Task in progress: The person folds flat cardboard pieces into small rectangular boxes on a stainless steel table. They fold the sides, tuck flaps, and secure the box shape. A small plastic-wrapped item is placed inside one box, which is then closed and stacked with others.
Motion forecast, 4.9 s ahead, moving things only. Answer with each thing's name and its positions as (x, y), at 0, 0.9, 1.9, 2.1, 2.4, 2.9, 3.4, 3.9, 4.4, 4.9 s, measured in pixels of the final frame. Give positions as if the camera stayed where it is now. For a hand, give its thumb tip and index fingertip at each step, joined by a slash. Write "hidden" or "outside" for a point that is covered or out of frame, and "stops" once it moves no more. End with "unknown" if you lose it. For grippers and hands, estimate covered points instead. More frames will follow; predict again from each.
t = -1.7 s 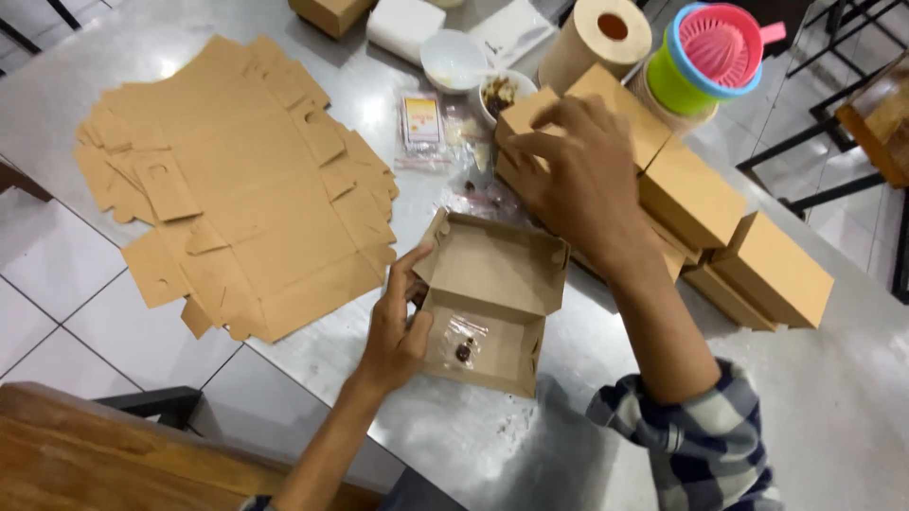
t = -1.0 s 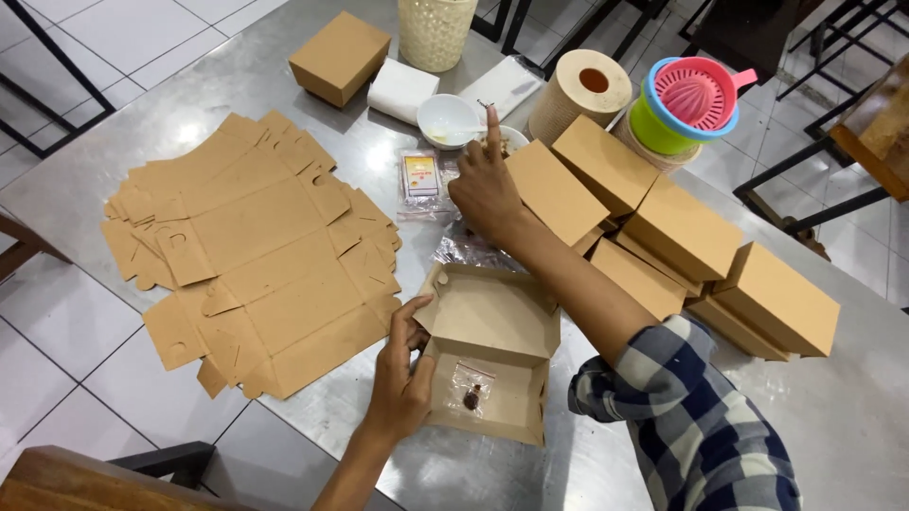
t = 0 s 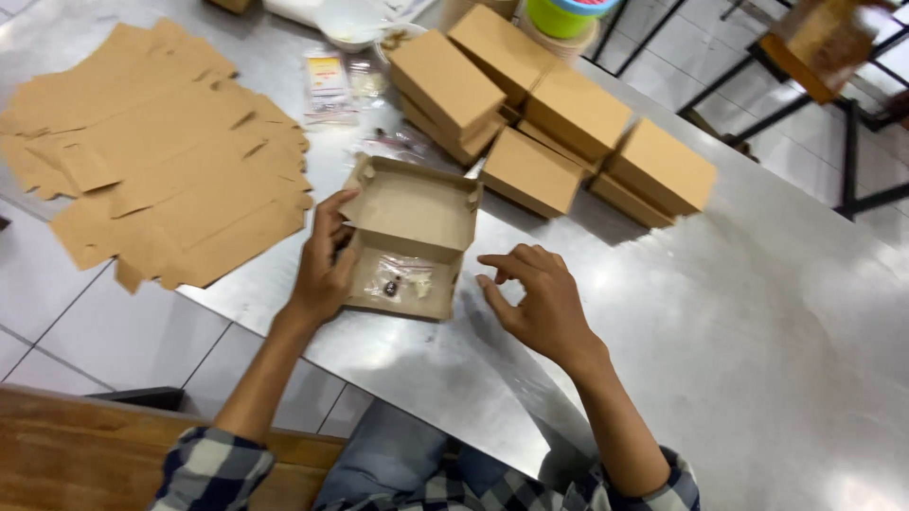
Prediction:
brown cardboard box with hinged lid: (408, 241) (626, 296) (657, 277) (655, 274) (643, 274) (632, 274) (636, 272) (649, 269) (633, 270) (618, 272)
small plastic bag with pale contents: (415, 281) (615, 329) (621, 283) hidden hidden hidden hidden hidden hidden hidden
left hand: (351, 250)/(353, 191) (598, 272)/(599, 209) (617, 348)/(599, 231) (618, 340)/(602, 230) (617, 332)/(607, 233) (617, 329)/(619, 244) (615, 322)/(609, 239) (616, 322)/(612, 239) (618, 328)/(615, 243) (620, 326)/(599, 248)
right hand: (482, 283)/(479, 263) (685, 304)/(669, 284) (697, 323)/(692, 309) (681, 326)/(692, 302) (657, 327)/(684, 302) (633, 327)/(668, 296) (641, 328)/(674, 302) (674, 330)/(679, 313) (640, 331)/(665, 296) (623, 324)/(647, 288)

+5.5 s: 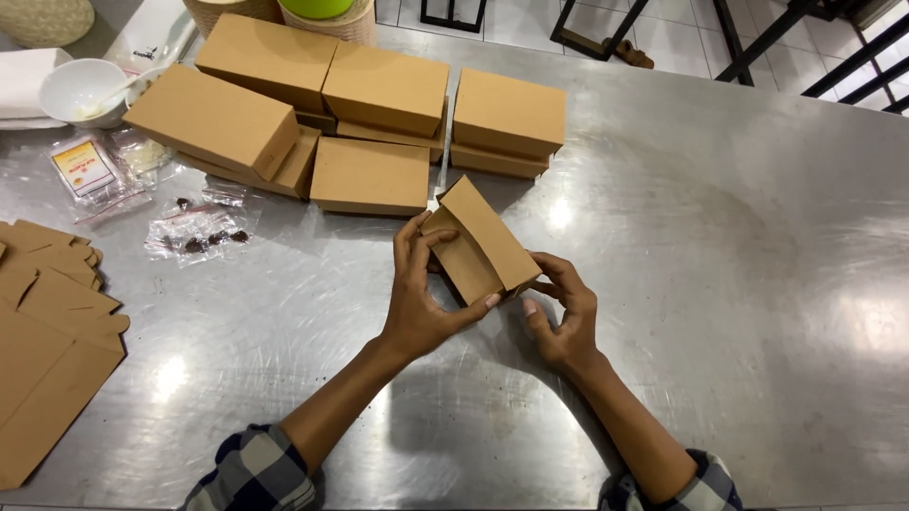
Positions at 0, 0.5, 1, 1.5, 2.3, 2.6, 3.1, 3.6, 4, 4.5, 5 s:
brown cardboard box with hinged lid: (479, 244) (480, 244) (478, 245) (507, 251) (480, 247) (482, 246) (483, 243) (494, 238) (501, 227) (497, 214) (499, 212)
left hand: (497, 301)/(453, 237) (495, 298)/(452, 238) (498, 309)/(445, 243) (464, 265)/(453, 228) (459, 267)/(431, 218) (465, 271)/(426, 217) (450, 258)/(425, 226) (453, 263)/(437, 231) (445, 263)/(439, 238) (439, 263)/(440, 245) (429, 268)/(435, 249)
right hand: (523, 302)/(530, 254) (521, 290)/(532, 254) (505, 299)/(519, 253) (545, 274)/(542, 233) (506, 301)/(485, 269) (486, 302)/(480, 255) (480, 308)/(470, 264) (482, 302)/(464, 273) (505, 273)/(475, 264) (509, 254)/(478, 245) (507, 258)/(477, 249)

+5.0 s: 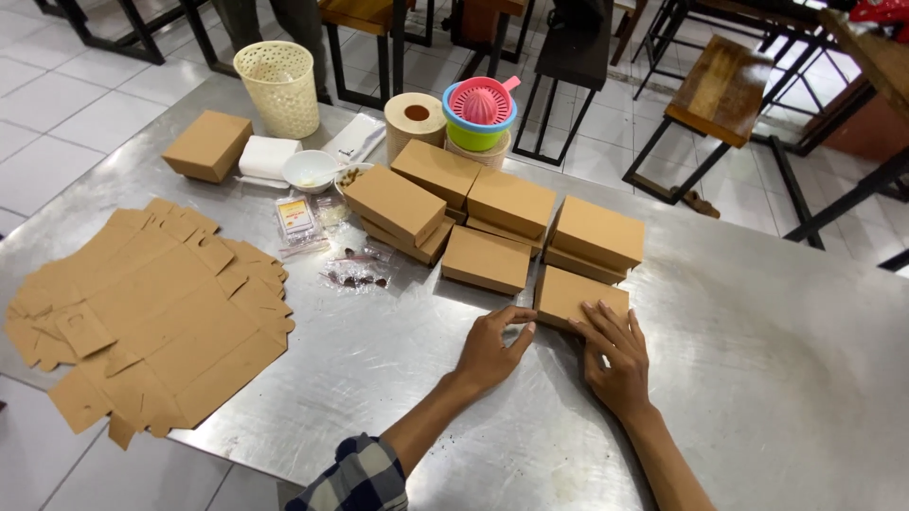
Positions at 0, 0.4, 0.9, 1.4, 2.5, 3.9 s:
flat die-cut cardboard sheet: (173, 338) (173, 338) (173, 338) (188, 331) (250, 247) (477, 409)
left hand: (530, 327)/(535, 315) (354, 353)/(349, 329) (254, 384)/(230, 354) (254, 381)/(231, 360) (175, 265)/(178, 238) (552, 445)/(565, 362)
right hand: (589, 335)/(567, 322) (592, 343)/(571, 329) (591, 345)/(570, 328) (584, 351)/(562, 333) (584, 367)/(562, 355) (579, 401)/(586, 420)

